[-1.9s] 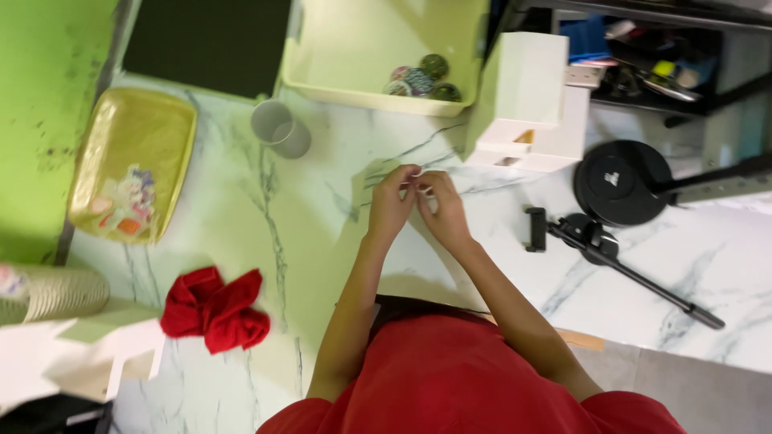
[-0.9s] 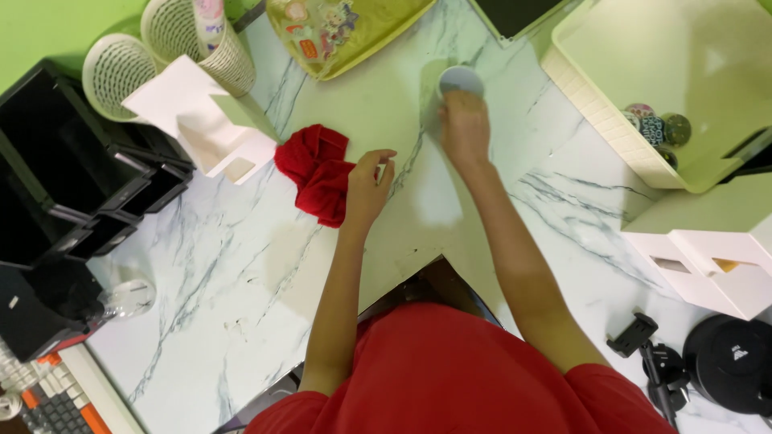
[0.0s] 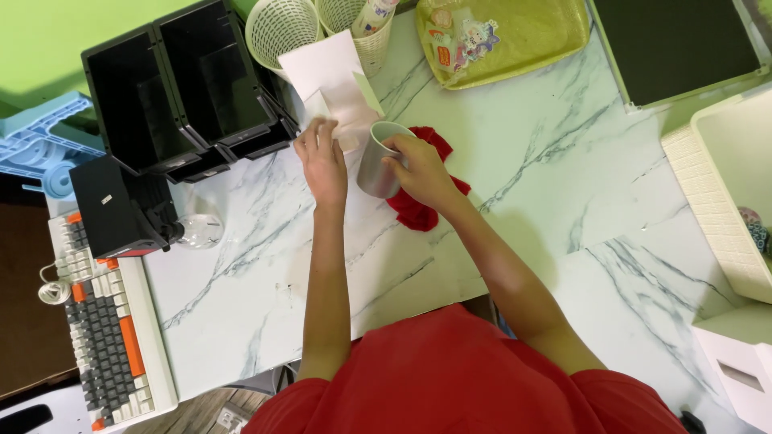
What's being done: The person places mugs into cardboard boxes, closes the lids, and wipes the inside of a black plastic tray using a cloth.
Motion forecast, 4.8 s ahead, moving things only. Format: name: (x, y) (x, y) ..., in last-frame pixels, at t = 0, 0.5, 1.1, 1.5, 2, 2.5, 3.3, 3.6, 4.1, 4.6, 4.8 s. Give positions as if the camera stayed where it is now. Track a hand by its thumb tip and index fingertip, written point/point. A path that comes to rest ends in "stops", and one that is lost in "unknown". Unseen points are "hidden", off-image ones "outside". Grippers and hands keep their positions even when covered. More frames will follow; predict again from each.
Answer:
silver-gray mug: (385, 159) (411, 172) (586, 187) (650, 208) (608, 200) (596, 216) (590, 219) (594, 222) (610, 227) (595, 228) (595, 228)
white cardboard mug box: (341, 106) (364, 93) (560, 151) (593, 198) (583, 196) (575, 210) (578, 216) stops
left hand: (336, 144)/(336, 126) (365, 135)/(366, 130) (536, 189)/(544, 182) (580, 224)/(591, 208) (554, 243)/(563, 219) (563, 245)/(570, 191) (569, 248)/(578, 192) (567, 247)/(578, 192) (567, 251)/(589, 187) (574, 241)/(594, 211) (577, 237)/(580, 178)
right hand: (384, 160)/(385, 145) (420, 177)/(421, 163) (635, 193)/(638, 186) (666, 208)/(690, 202) (590, 198)/(604, 194) (589, 215)/(603, 211) (577, 240)/(580, 242) (571, 239)/(573, 247) (624, 228)/(621, 213) (619, 243)/(634, 230) (621, 242)/(696, 209)

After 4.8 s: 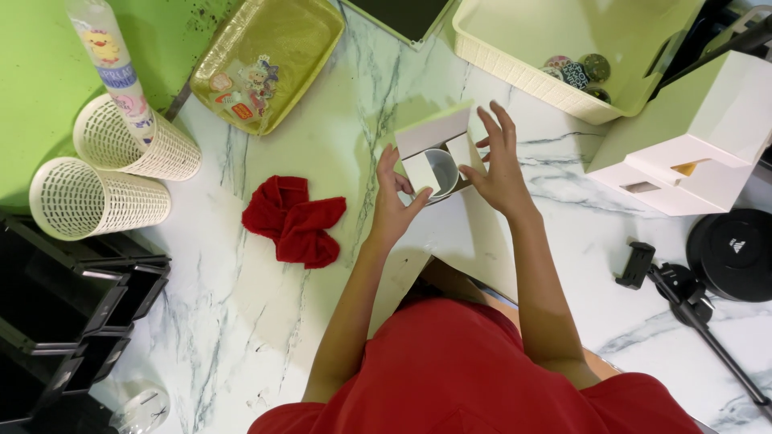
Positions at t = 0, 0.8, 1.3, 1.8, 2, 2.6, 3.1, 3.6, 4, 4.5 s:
white cardboard mug box: (437, 164) (447, 165) (444, 165) (448, 167) (448, 166) (457, 174) (583, 238) outside outside outside
left hand: (431, 190)/(393, 146) (430, 199)/(427, 185) (430, 198)/(428, 189) (432, 202)/(431, 193) (433, 201)/(431, 194) (447, 205)/(429, 193) (541, 243)/(533, 221) (695, 231)/(719, 204) (677, 185)/(698, 185) (683, 155)/(712, 128)
right hand: (459, 170)/(479, 109) (475, 178)/(471, 164) (472, 182)/(470, 167) (468, 198)/(470, 177) (464, 197)/(471, 177) (471, 209)/(488, 183) (573, 284)/(644, 225) (714, 272)/outside (722, 190)/outside (684, 162)/outside

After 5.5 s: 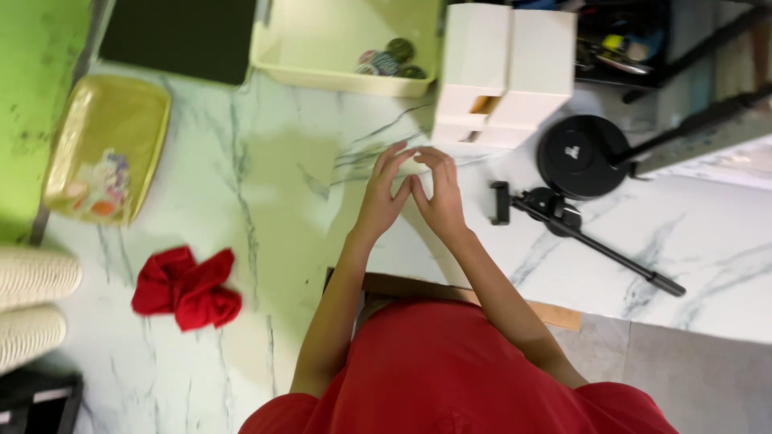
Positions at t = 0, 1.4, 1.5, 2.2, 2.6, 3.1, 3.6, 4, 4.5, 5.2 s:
red cloth: (187, 288) (123, 391) (95, 425) outside outside outside outside outside outside outside
black two-compartment plastic tray: outside outside outside outside outside outside outside outside (99, 354) (73, 369)
left hand: (410, 179)/(410, 149) outside outside outside outside outside outside outside outside outside
right hand: (413, 179)/(418, 158) (141, 396)/(130, 379) (110, 417)/(94, 401) (15, 422)/outside (81, 393)/(66, 395) (76, 384)/(69, 391) outside outside (219, 356)/(204, 353) (213, 340)/(197, 329)

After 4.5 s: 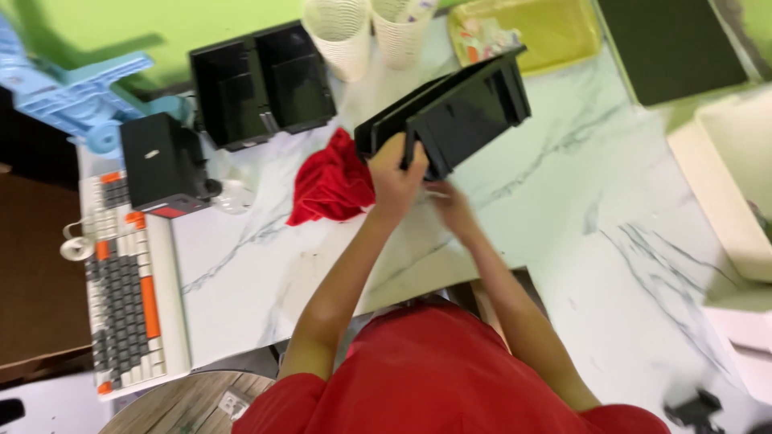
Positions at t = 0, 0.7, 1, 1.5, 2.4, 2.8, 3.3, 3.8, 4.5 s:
red cloth: (332, 183) (399, 193) (593, 180) (573, 146) (514, 99) (518, 127) (508, 165) (459, 72) (453, 137)
black two-compartment plastic tray: (446, 117) (413, 98) (430, 117) (455, 135) (446, 131) (447, 132) (448, 131) (439, 139) (438, 134)
left hand: (418, 145)/(412, 152) (379, 130)/(379, 127) (461, 172)/(453, 154) (485, 205)/(484, 187) (436, 167)/(441, 134) (437, 165)/(443, 134) (441, 166)/(444, 134) (374, 139)/(355, 117) (357, 135)/(356, 123)
right hand: (432, 198)/(429, 184) (463, 194)/(461, 175) (619, 168)/(615, 150) (556, 154)/(568, 132) (479, 102)/(488, 85) (504, 150)/(510, 132) (483, 216)/(486, 194) (480, 68)/(498, 39) (387, 170)/(388, 166)

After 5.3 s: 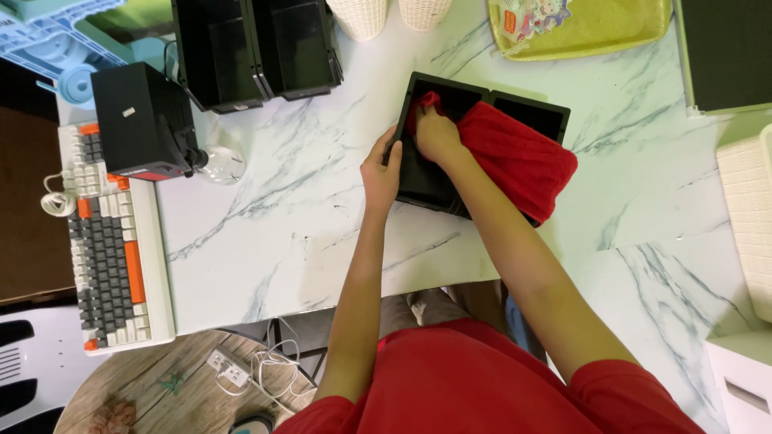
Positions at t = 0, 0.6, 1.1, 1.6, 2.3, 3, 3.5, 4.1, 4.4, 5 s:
red cloth: (513, 157) (515, 166) (512, 167) (514, 176) (514, 161) (516, 159) (515, 176) (523, 185) (526, 177) (522, 175)
black two-compartment plastic tray: (479, 148) (479, 150) (480, 150) (482, 152) (479, 153) (483, 153) (484, 155) (494, 158) stops
left hand: (399, 143)/(395, 124) (400, 145)/(395, 127) (401, 146)/(398, 126) (402, 148)/(398, 129) (402, 156)/(396, 128) (403, 155)/(398, 129) (405, 155)/(399, 128) (416, 157)/(409, 129) stops
right hand: (420, 132)/(423, 119) (427, 141)/(425, 133) (421, 167)/(420, 163) (433, 196)/(431, 200) (436, 145)/(440, 122) (438, 144)/(446, 126) (431, 185)/(436, 180) (435, 176)/(446, 174) (444, 146)/(439, 127) (432, 217)/(436, 193)

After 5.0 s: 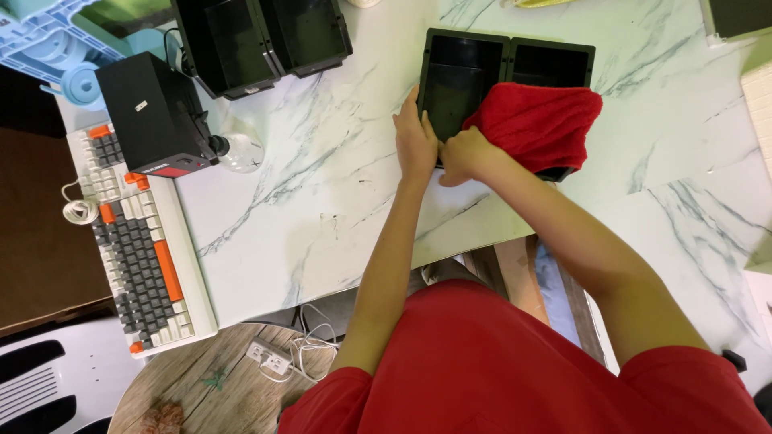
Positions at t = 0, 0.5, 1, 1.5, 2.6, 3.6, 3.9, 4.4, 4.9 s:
red cloth: (534, 124) (540, 122) (538, 114) (535, 124) (566, 138) (561, 137) (561, 155) (550, 185) (557, 167)
left hand: (425, 114)/(416, 84) (427, 112)/(417, 82) (426, 110)/(417, 80) (428, 109)/(419, 78) (522, 125)/(524, 83) (518, 122)/(518, 79) (516, 122)/(516, 80) (520, 120)/(522, 77) (524, 116)/(526, 76)
right hand: (446, 179)/(447, 155) (455, 157)/(435, 138) (462, 150)/(463, 151) (455, 136)/(449, 142) (516, 131)/(516, 114) (516, 117)/(553, 91) (519, 153)/(531, 141) (525, 165)/(536, 173) (537, 114)/(536, 104)

